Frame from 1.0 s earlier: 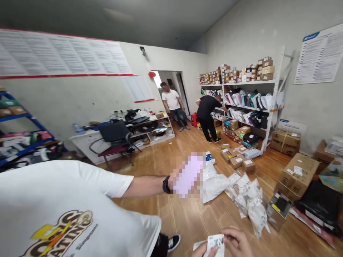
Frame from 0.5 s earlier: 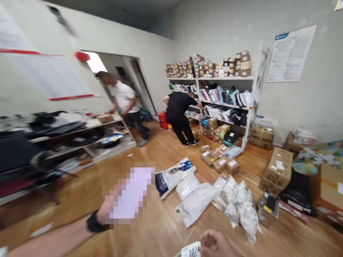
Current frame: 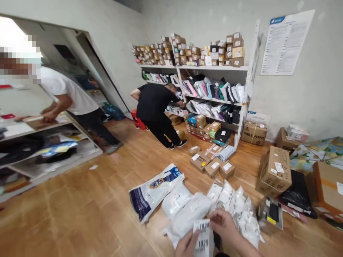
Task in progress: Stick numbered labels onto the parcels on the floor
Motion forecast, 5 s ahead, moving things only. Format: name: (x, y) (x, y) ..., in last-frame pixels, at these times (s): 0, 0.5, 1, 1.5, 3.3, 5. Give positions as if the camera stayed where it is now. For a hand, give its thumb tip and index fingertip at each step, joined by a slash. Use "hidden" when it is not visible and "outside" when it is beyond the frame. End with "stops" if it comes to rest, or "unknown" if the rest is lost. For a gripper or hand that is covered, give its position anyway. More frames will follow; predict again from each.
strip of numbered labels: (202, 239) (199, 178) (197, 160) (178, 138) (208, 149) (209, 150)
number label 1024: (202, 227) (199, 170) (199, 155) (180, 136) (209, 147) (210, 148)
number label 1025: (202, 244) (200, 178) (196, 160) (178, 138) (208, 149) (209, 150)
number label 1026: hidden (199, 185) (194, 164) hidden (206, 150) (207, 151)
left hand: (201, 226)/(205, 229) (199, 168)/(201, 175) (198, 151)/(199, 161) (180, 132)/(178, 138) (208, 146)/(210, 149) (210, 148)/(210, 150)
right hand: (209, 220)/(209, 218) (201, 167)/(203, 169) (200, 155)/(202, 158) (180, 136)/(181, 139) unknown

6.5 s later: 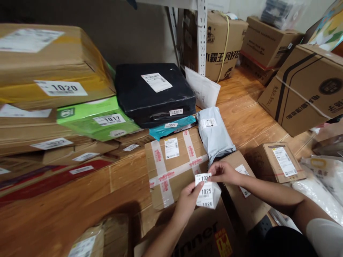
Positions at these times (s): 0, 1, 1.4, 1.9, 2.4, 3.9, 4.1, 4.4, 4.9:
strip of numbered labels: (206, 192) (202, 206) (196, 206) (192, 203) (191, 202) hidden hidden outside outside
number label 1025: (205, 192) (202, 199) (195, 200) (189, 194) (187, 192) (196, 193) hidden hidden hidden
number label 1026: (206, 203) (200, 216) (196, 216) (192, 208) (193, 204) hidden hidden hidden outside
left hand: (208, 182)/(207, 184) (204, 196)/(202, 201) (196, 197)/(196, 203) (188, 192)/(192, 197) (191, 199)/(191, 196) unknown
right hand: (208, 181)/(209, 176) (222, 152)/(223, 150) (224, 149)/(221, 143) (189, 191)/(191, 187) (186, 189)/(188, 185) (182, 192)/(183, 184) (135, 254)/(137, 236) outside outside

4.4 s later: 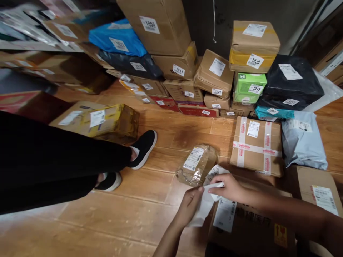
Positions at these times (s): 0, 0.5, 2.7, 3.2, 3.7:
strip of numbered labels: (208, 196) (208, 194) (276, 211) stops
number label 1026: hidden (217, 181) (280, 197) stops
left hand: (205, 186)/(206, 197) (205, 179)/(207, 182) unknown
right hand: (204, 193)/(208, 192) (211, 175)/(211, 175) (292, 203)/(282, 197) (290, 204)/(281, 197) (289, 204)/(280, 198)

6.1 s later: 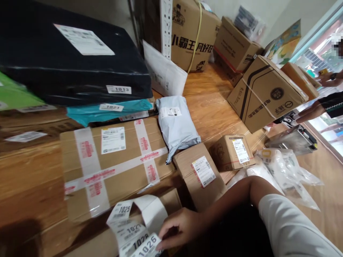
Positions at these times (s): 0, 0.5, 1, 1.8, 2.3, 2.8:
strip of numbered labels: (137, 230) (149, 212) (196, 187) (194, 188) (188, 193) (182, 199)
number label 1026: (147, 246) (158, 219) (199, 167) (199, 172) (255, 154) (250, 161)
right hand: outside/(155, 248) (162, 234)/(157, 207) (203, 166)/(192, 163) (202, 170)/(200, 170) (253, 150)/(253, 152) (246, 146)/(249, 145)

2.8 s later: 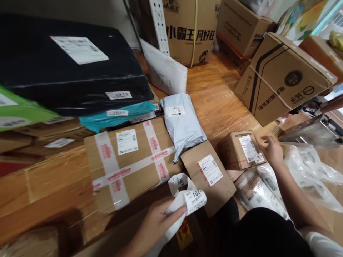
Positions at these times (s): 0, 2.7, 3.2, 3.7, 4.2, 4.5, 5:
strip of numbered labels: (186, 201) outside (88, 237) outside outside outside outside
number label 1028: hidden hidden hidden (107, 248) (113, 242) (104, 244) hidden
left hand: (186, 206)/(179, 217) outside outside/(91, 255) outside (89, 253)/outside (105, 247)/(111, 256) outside
right hand: (254, 143)/(258, 142) (193, 205)/(186, 190) outside/(95, 252) (91, 252)/(104, 235) (109, 233)/(112, 231) (102, 249)/(114, 236) (202, 233)/(206, 238)

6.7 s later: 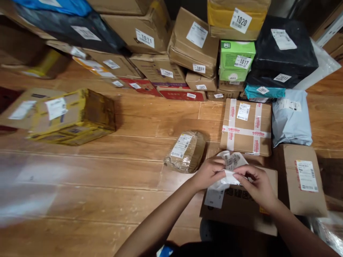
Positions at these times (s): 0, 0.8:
strip of numbered labels: (228, 171) (197, 188)
left hand: (231, 176)/(222, 180) (202, 168)/(203, 176)
right hand: (234, 174)/(231, 174) (204, 165)/(206, 167)

